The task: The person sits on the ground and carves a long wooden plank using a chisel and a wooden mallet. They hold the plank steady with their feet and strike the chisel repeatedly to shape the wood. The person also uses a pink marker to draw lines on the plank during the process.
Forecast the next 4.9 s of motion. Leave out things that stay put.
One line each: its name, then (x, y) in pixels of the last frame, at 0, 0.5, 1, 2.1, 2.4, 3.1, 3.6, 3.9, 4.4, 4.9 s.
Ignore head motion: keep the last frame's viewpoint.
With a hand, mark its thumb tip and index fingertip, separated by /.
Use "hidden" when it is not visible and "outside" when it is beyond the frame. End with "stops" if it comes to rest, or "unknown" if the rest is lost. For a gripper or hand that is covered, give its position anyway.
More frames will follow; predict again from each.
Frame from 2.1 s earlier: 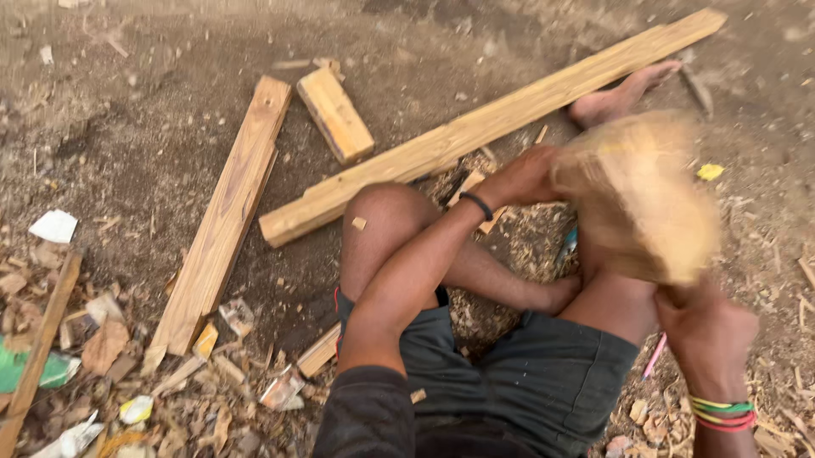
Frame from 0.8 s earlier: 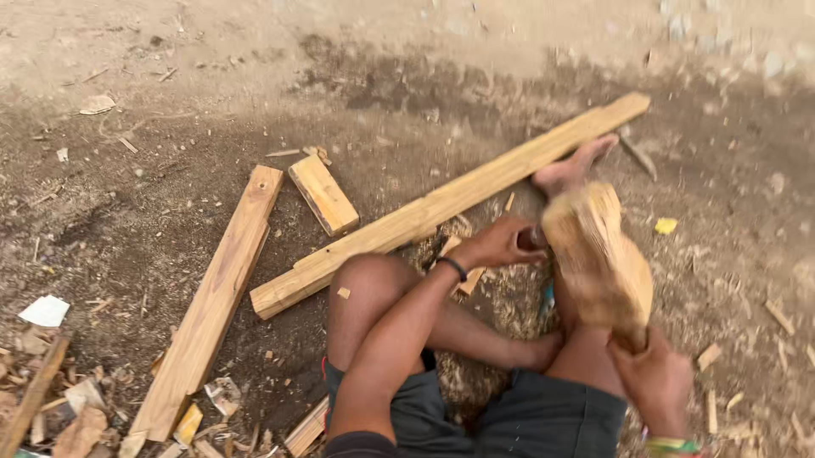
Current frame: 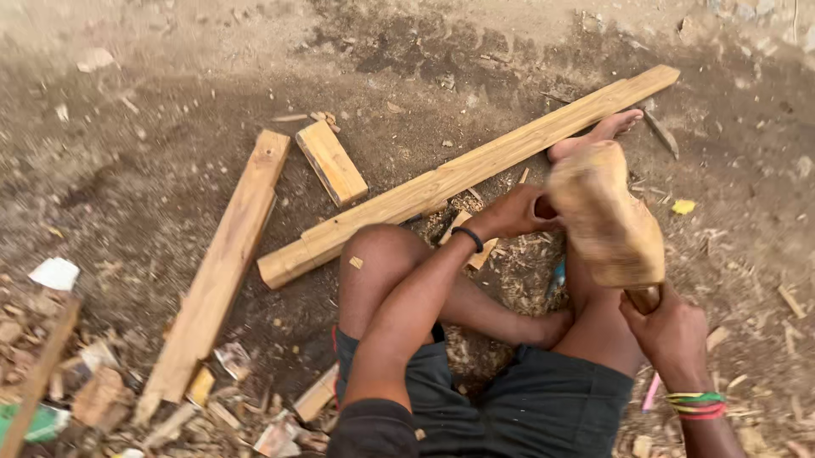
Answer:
wooden mallet: (611, 226) (615, 227) (620, 228) (707, 302) (705, 302) (701, 303) (586, 255) (579, 309) (669, 321) (675, 317)
chisel with dark wooden handle: (544, 207) (543, 211) (540, 208) (538, 216) (541, 212) (544, 218) (506, 253) (480, 276) (545, 165) (508, 138)
left hand: (564, 232)/(560, 210) (560, 236)/(558, 213) (559, 233)/(559, 211) (553, 243)/(554, 218) (555, 240)/(552, 220) (554, 246)/(560, 225) (542, 239)/(552, 216) (502, 295)/(500, 278) (563, 177)/(543, 168) (543, 140)/(525, 138)
right hand: (650, 139)/(615, 128) (646, 125)/(621, 113) (599, 308)/(627, 303) (670, 125)/(634, 115) (654, 120)/(627, 103) (633, 344)/(650, 351) (615, 323)/(639, 307) (573, 381)/(604, 360) (613, 367)/(614, 375) (626, 359)/(624, 366)

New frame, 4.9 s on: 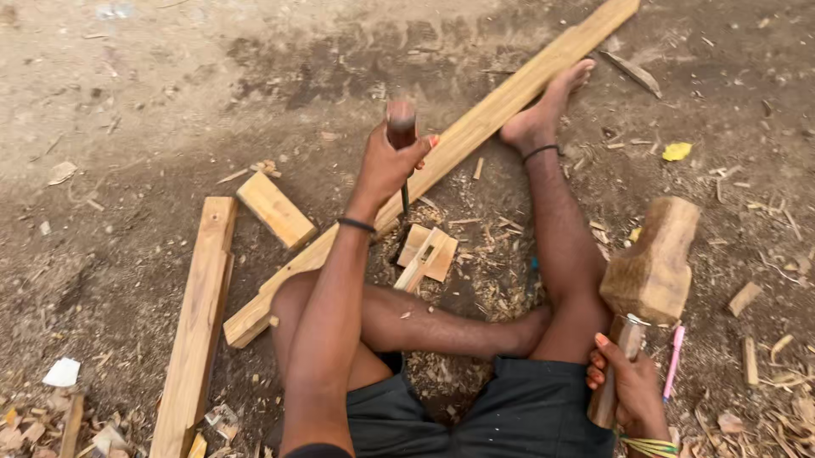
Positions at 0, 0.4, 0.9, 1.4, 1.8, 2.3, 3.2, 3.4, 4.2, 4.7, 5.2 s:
wooden mallet: (647, 282) (655, 276) (656, 277) (650, 272) (639, 270) (632, 231) (689, 249) (742, 286) (554, 236) (628, 266) (629, 287)
chisel with dark wooden handle: (402, 146) (489, 243) (519, 274) (524, 273) (501, 245) (444, 207) (480, 239) (481, 238) (481, 233) (443, 228) (514, 260)
left hand: (438, 138)/(422, 140) (540, 267)/(519, 228) (563, 289)/(559, 272) (568, 292)/(564, 273) (541, 252)/(523, 227) (467, 204)/(457, 185) (520, 244)/(500, 223) (519, 245)/(500, 220) (506, 241)/(494, 217) (478, 220)/(438, 202) (553, 278)/(556, 256)
right hand: (599, 338)/(601, 345) (611, 330)/(616, 339) (613, 330)/(618, 338) (608, 329)/(615, 337) (601, 328)/(607, 335) (583, 310)/(599, 316) (637, 343)/(664, 357) (685, 360)/(707, 364) (585, 324)/(623, 303) (612, 349)/(646, 357) (599, 354)/(614, 363)

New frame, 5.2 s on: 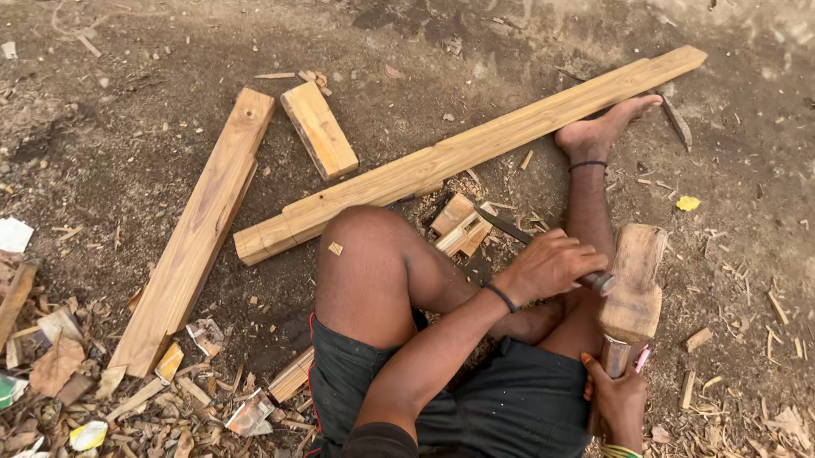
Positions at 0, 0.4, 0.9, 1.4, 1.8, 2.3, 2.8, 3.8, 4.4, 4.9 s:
wooden mallet: (630, 305) (631, 303) (632, 304) (628, 299) (640, 287) (645, 274) hidden hidden hidden (749, 271)
chisel with dark wooden handle: (554, 254) (564, 264) (559, 260) (560, 249) (548, 212) (545, 215) (548, 209) (549, 202) (553, 202) (557, 202)
left hand: (585, 280)/(602, 261) (604, 291)/(611, 272) (609, 290)/(610, 266) (610, 260)/(598, 247) (587, 221)/(573, 193) (583, 226)/(566, 201) (588, 216)/(572, 190) (596, 210)/(580, 176) (595, 207)/(577, 182) (598, 204)/(580, 183)
right hand: (586, 357)/(596, 368) (589, 354)/(600, 366) (589, 355)/(601, 367) (590, 353)/(608, 368) (601, 348)/(622, 363) (654, 346)/(686, 344) (665, 322)/(694, 323) (678, 317)/(714, 311) (690, 328)/(739, 319) (649, 314)/(693, 297)

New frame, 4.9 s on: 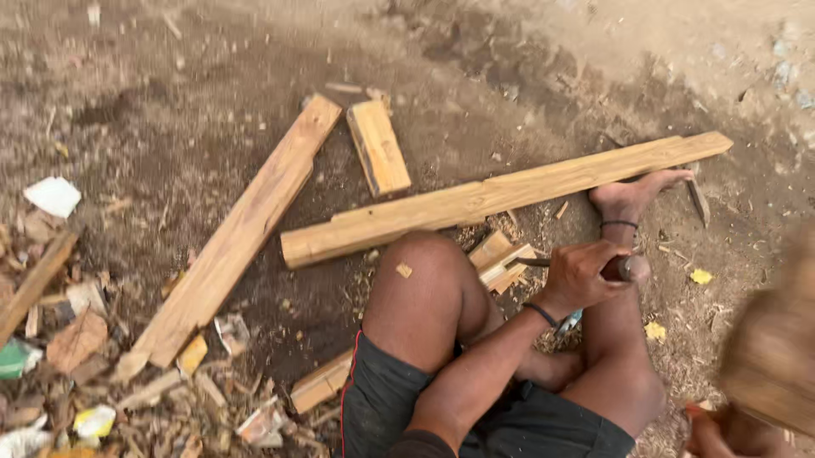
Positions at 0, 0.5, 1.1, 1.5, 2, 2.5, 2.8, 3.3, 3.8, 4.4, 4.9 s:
wooden mallet: (773, 356) (643, 308) (635, 311) (772, 377) (763, 404) (786, 424) (737, 387) (667, 334) (652, 342) (638, 350) (712, 376)
chisel with dark wooden handle: (599, 266) (561, 266) (573, 260) (581, 256) (581, 254) (569, 257) (569, 252) (569, 249) (570, 260) (568, 260) (543, 273)
left hand: (639, 274)/(624, 252) (607, 266)/(598, 256) (580, 273)/(590, 236) (593, 289)/(591, 264) (594, 289)/(594, 260) (580, 289)/(579, 264) (583, 283)/(583, 257) (588, 285)/(583, 265) (582, 288)/(580, 262) (579, 293)/(578, 269) (565, 299)/(554, 281)
right hand: (674, 386)/(714, 373) (620, 384)/(659, 385) (614, 378)/(648, 372) (633, 296)/(623, 289) (678, 211)/(669, 207) (686, 229)/(653, 210) (685, 186)/(652, 150) (595, 379)/(614, 370) (655, 176)/(627, 169) (582, 407)/(600, 413) (605, 411)/(610, 429)

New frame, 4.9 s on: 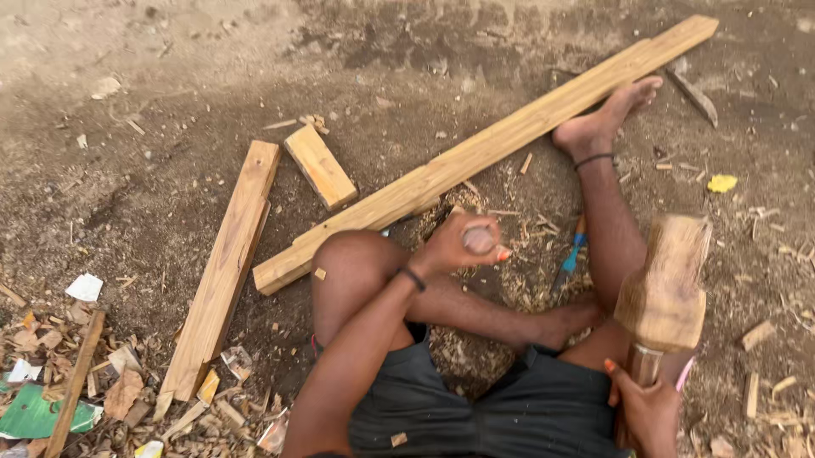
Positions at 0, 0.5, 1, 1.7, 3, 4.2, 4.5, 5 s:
wooden mallet: (662, 303) (686, 311) (680, 308) (677, 306) (498, 224) stops
chisel with dark wooden handle: (475, 238) (497, 196) (523, 155) (452, 161) (521, 256) (649, 407) stops
pink marker pen: (685, 373) (685, 373) (685, 373) (685, 373) (685, 373) (685, 373) (649, 354) (694, 372)
wooden plank with mortise slot: (440, 253) (440, 253) (440, 253) (440, 253) (440, 253) (404, 226) (409, 234) (450, 247)
left hand: (500, 258)/(492, 242) (532, 196)/(510, 183) (543, 166)/(528, 160) (503, 143)/(482, 143) (564, 296)/(571, 255) (315, 331)/(301, 315) (304, 328)/(294, 316) (304, 340)/(302, 331)
right hand: (611, 364)/(622, 382) (623, 352)/(625, 360) (619, 348)/(617, 357) (622, 352)/(624, 362) (484, 298)/(499, 291) (628, 395)/(643, 407) (611, 347)/(636, 363) (658, 369)/(660, 372)

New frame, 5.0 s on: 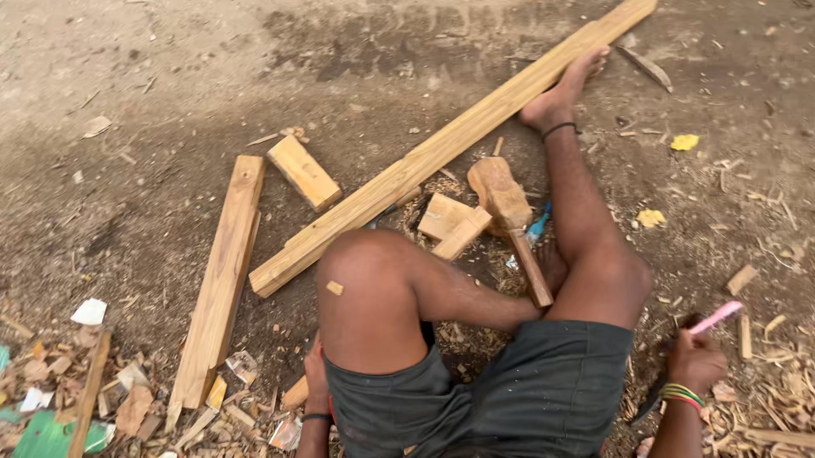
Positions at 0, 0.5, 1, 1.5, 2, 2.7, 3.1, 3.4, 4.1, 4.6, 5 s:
pink marker pen: (713, 319) (637, 275) (536, 216) (422, 141) (411, 128) (404, 132) (405, 135) (402, 139) (403, 145) (418, 137) (420, 135)
wooden plank with mortise slot: (461, 234) (475, 228) (471, 253) (482, 273) (492, 290) (493, 292) (494, 297) (494, 294) stops
left hand: (330, 339)/(328, 330) (355, 342)/(364, 333) (361, 372)/(361, 358) (363, 386)/(348, 372) (373, 397)/(366, 391) (373, 405)/(371, 395) (372, 408)/(365, 401) (372, 401)/(366, 392) (376, 401)/(370, 388) (372, 398)/(367, 386) (370, 393)/(366, 386)
right hand: (683, 326)/(686, 328) (800, 311)/(795, 312) (592, 238)/(595, 240) (478, 222)/(481, 216) (474, 228)/(478, 222) (478, 229)/(481, 225) (477, 232)/(481, 229) (471, 235)/(477, 234) (465, 245)/(467, 242) (482, 233)/(485, 228) (483, 231)/(486, 228)

